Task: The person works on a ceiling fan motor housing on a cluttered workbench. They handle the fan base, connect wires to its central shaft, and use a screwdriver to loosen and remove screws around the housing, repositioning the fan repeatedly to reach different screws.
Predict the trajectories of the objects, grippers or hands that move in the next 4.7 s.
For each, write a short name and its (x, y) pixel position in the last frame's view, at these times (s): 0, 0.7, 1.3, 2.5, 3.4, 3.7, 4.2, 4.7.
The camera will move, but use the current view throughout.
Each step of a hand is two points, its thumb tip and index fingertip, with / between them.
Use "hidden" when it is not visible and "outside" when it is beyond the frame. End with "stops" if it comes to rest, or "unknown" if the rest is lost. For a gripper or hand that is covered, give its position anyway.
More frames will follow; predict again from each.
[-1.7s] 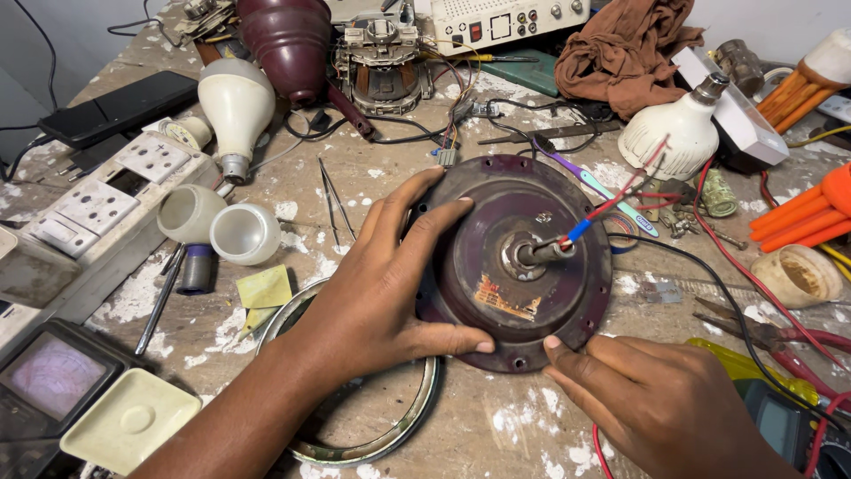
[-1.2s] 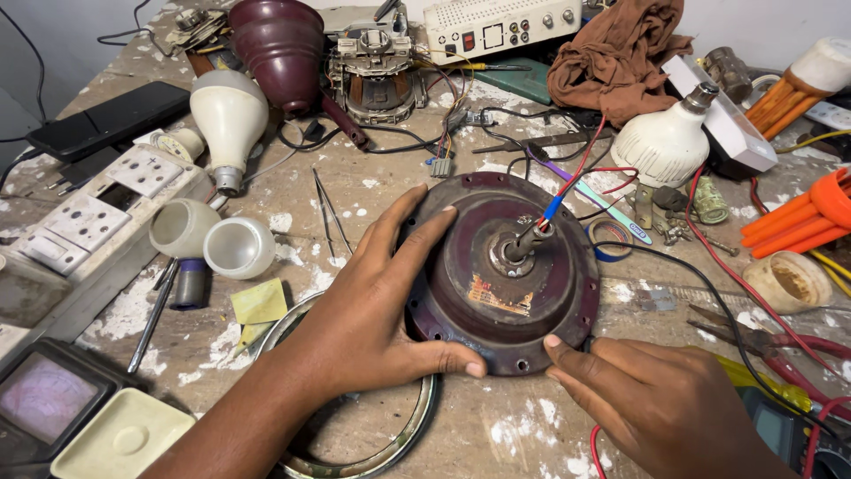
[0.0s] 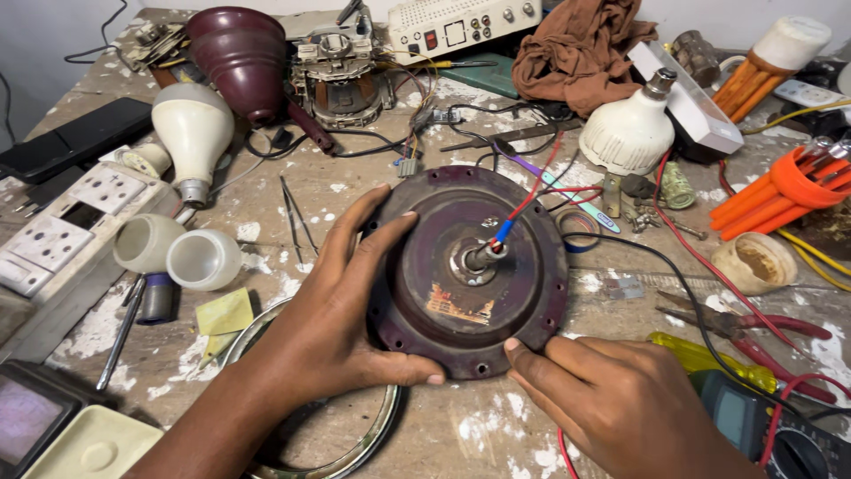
small metal screw: hidden hidden hidden hidden (453, 320) (464, 331) (483, 348) (482, 340)
left hand: (437, 388)/(405, 212) (438, 398)/(411, 220) (423, 394)/(409, 218) (420, 386)/(409, 212) (417, 352)/(403, 198) (424, 358)/(397, 199) (431, 363)/(398, 201) (434, 366)/(402, 202)
right hand: (529, 391)/(518, 348) (534, 399)/(520, 356) (547, 410)/(510, 354) (526, 390)/(519, 352) (469, 330)/(431, 304) (504, 313)/(483, 302) (495, 356)/(488, 338) (508, 366)/(496, 352)

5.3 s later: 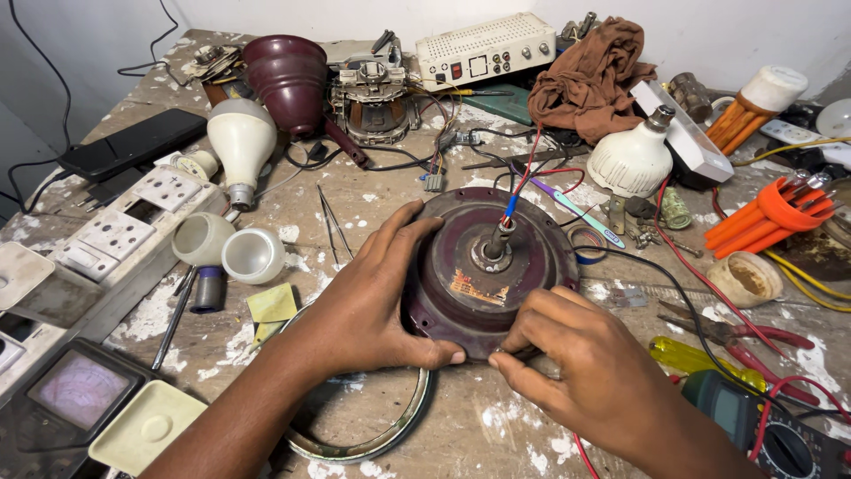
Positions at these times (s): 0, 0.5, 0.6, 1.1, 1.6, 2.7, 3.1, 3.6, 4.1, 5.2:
yellow-handled screwdriver: (674, 354) (674, 354) (674, 354) (674, 354) (674, 354) (662, 342) (682, 300) (786, 166) (645, 183) (660, 183)
left hand: (455, 364)/(428, 218) (455, 365)/(424, 217) (455, 367)/(424, 217) (455, 368)/(426, 218) (458, 365)/(425, 218) (456, 355)/(426, 211) (463, 346)/(434, 210) (459, 342)/(431, 203) (445, 345)/(425, 206) (442, 238)/(435, 253)
right hand: (500, 366)/(522, 353) (510, 373)/(503, 347) (507, 369)/(502, 351) (514, 368)/(512, 344) (498, 369)/(519, 345) (675, 359)/(683, 326) (678, 311)/(672, 291) outside (762, 121)/(701, 97) (792, 176)/(746, 146)

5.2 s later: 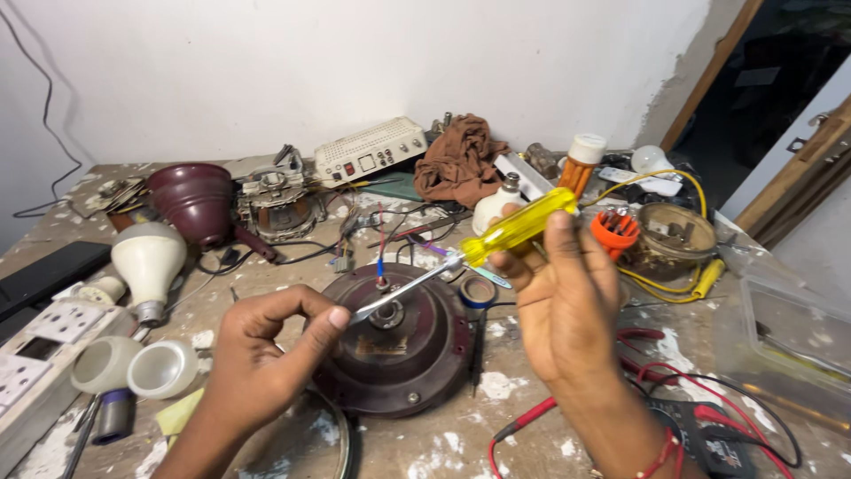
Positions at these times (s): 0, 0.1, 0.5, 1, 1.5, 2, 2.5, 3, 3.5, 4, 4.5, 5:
yellow-handled screwdriver: (495, 239) (502, 239) (505, 237) (494, 247) (503, 270) (481, 290) (474, 301) (453, 329) (436, 308) (454, 292) (433, 302) (439, 300)
left hand: (339, 317)/(336, 332) (325, 310)/(330, 330) (345, 311)/(346, 331) (367, 324)/(370, 342) (395, 394)/(356, 277) (401, 415)/(379, 291) (402, 414)/(376, 291) (403, 411)/(374, 292) (407, 407)/(378, 288) (400, 412)/(378, 289) stops
right hand: (568, 220)/(540, 204) (575, 220)/(549, 200) (575, 217)/(551, 202) (519, 236)/(523, 202) (519, 268)/(523, 211) (492, 288)/(496, 234) (484, 302)/(490, 242) (457, 347)/(467, 267) (428, 343)/(429, 248) (445, 296)/(453, 222) (436, 317)/(445, 249) (430, 324)/(460, 251)

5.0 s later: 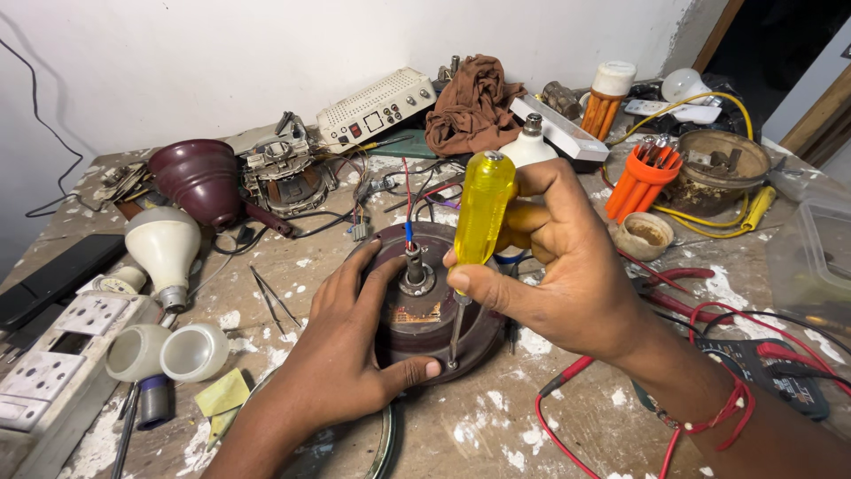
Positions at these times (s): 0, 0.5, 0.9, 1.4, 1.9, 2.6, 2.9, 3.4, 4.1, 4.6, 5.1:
yellow-handled screwdriver: (472, 250) (474, 250) (459, 260) (464, 255) (450, 262) (452, 254) (463, 259) (474, 247) (487, 257) (525, 251) (606, 273)
left hand: (434, 373)/(396, 253) (432, 374)/(395, 253) (432, 374)/(394, 255) (431, 374)/(393, 255) (428, 372)/(396, 253) (429, 375)/(394, 251) (428, 371)/(396, 253) (433, 372)/(397, 251) (436, 375)/(396, 254) (449, 369)/(397, 254) (461, 365)/(408, 250)
right hand: (464, 278)/(489, 196) (476, 271)/(454, 205) (447, 301)/(453, 238) (457, 290)/(441, 220) (430, 300)/(450, 251) (457, 276)/(448, 234) (459, 290)/(452, 231) (475, 275)/(445, 232) (472, 298)/(469, 249) (493, 292)/(501, 236) (642, 270)/(602, 230)

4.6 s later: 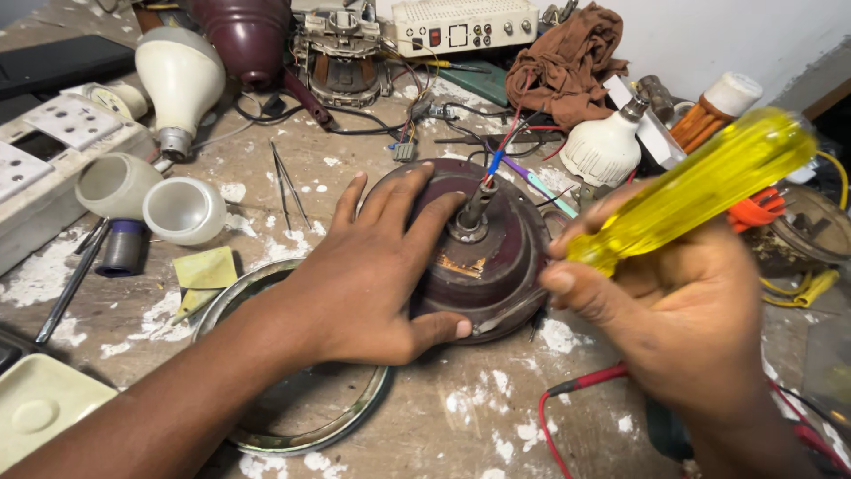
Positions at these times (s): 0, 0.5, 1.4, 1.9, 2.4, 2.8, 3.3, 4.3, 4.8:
yellow-handled screwdriver: (618, 239) (681, 297) (662, 263) (692, 262) (674, 272) (661, 263) (662, 251) (678, 253) (711, 259)
left hand: (461, 332)/(449, 190) (475, 333)/(462, 191) (455, 314)/(448, 181) (474, 326)/(469, 183) (470, 327)/(468, 186) (469, 328)/(469, 186) (468, 328)/(470, 187) (470, 333)/(465, 191) (463, 331)/(463, 187)
right hand: (561, 271)/(593, 213) (717, 307)/(698, 249) (717, 311)/(671, 247) (740, 307)/(698, 235) (710, 313)/(658, 251) (708, 303)/(642, 240) (711, 291)/(646, 233) (754, 263)/(689, 216) (730, 278)/(740, 275)

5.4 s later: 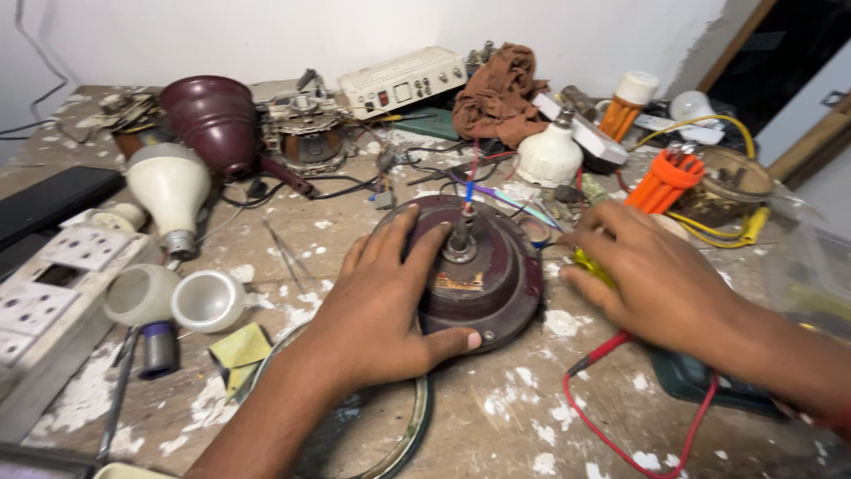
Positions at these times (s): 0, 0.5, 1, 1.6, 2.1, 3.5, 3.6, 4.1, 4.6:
maroon ceiling fan motor housing: (459, 273) (459, 277) (458, 278) (449, 280) (449, 278) (441, 281) (448, 281) (454, 270) (472, 280)
yellow-handled screwdriver: (592, 266) (595, 269) (595, 269) (595, 269) (595, 269) (595, 269) (595, 269) (675, 204) (606, 180)
left hand: (469, 347)/(436, 224) (462, 353)/(434, 227) (457, 360)/(432, 228) (445, 359)/(421, 227) (446, 357)/(420, 228) (436, 359)/(418, 230) (439, 354)/(425, 228) (454, 339)/(438, 214) (461, 275)/(448, 231)
right hand: (566, 284)/(567, 246) (505, 356)/(488, 340) (518, 359)/(499, 337) (481, 366)/(484, 340) (492, 356)/(492, 337) (533, 319)/(544, 288) (586, 294)/(611, 247) (733, 215)/(741, 200) (721, 92)/(694, 112)

